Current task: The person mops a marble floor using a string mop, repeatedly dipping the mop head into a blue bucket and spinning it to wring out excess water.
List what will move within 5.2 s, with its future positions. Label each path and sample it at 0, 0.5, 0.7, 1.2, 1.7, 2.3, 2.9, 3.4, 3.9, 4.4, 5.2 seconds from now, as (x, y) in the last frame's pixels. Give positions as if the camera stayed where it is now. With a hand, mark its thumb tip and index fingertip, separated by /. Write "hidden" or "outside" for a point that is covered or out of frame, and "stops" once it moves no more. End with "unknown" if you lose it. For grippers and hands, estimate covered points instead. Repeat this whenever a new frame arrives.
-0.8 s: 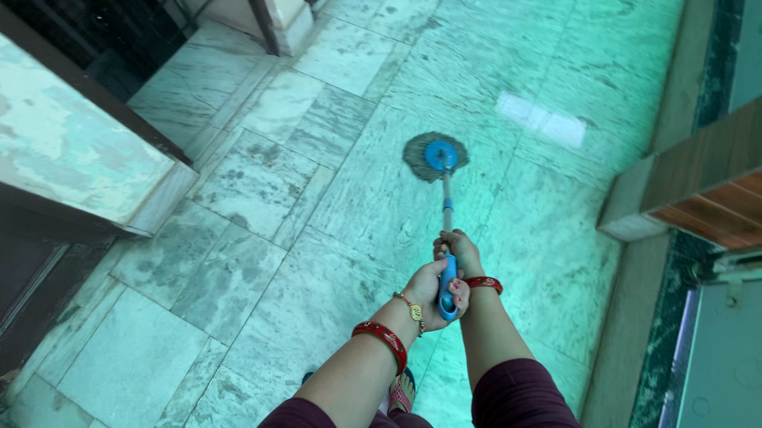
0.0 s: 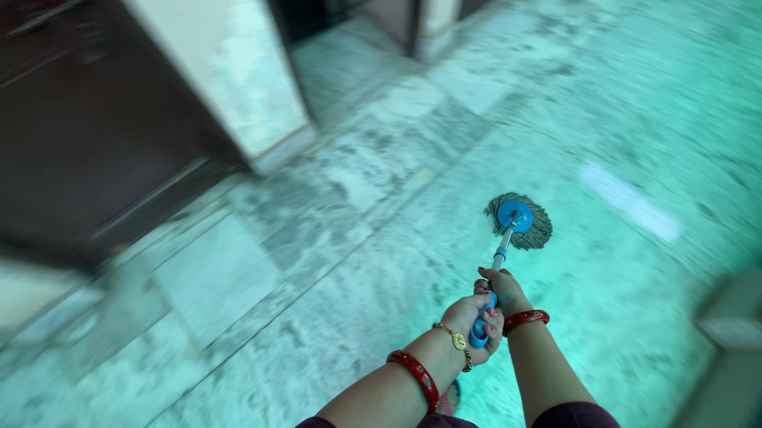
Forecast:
blue string mop: (501, 252) (256, 274) (171, 326) (122, 351) (91, 345) outside outside outside outside outside outside
left hand: (489, 290)/(490, 305) (263, 341)/(271, 352) (203, 401)/(215, 401) (177, 392)/(195, 390) (135, 375)/(143, 366) outside outside outside outside outside outside
right hand: (480, 267)/(488, 269) (265, 314)/(276, 299) (198, 370)/(205, 347) (176, 366)/(181, 354) (130, 369)/(140, 359) outside outside outside outside outside outside

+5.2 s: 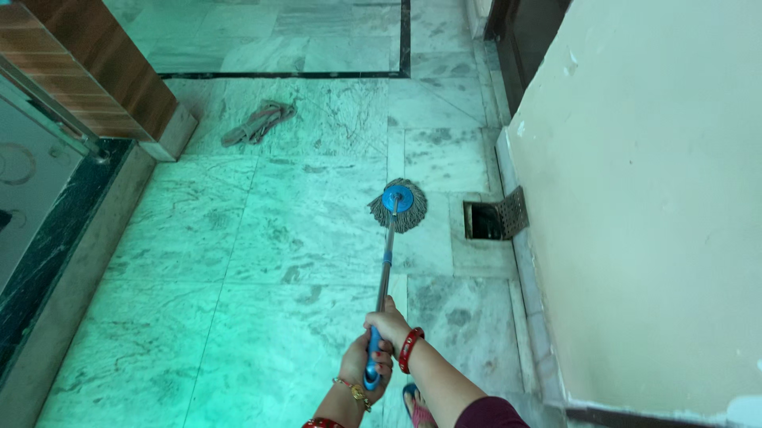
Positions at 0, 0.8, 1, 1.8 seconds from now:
blue string mop: (388, 256) (455, 219) (445, 221) (482, 247)
left hand: (370, 328)/(380, 342) (453, 279)/(467, 294) (448, 281)/(463, 295) (472, 252)/(465, 236)
right hand: (371, 321)/(378, 303) (452, 274)/(451, 257) (452, 266)/(445, 257) (481, 227)/(486, 232)

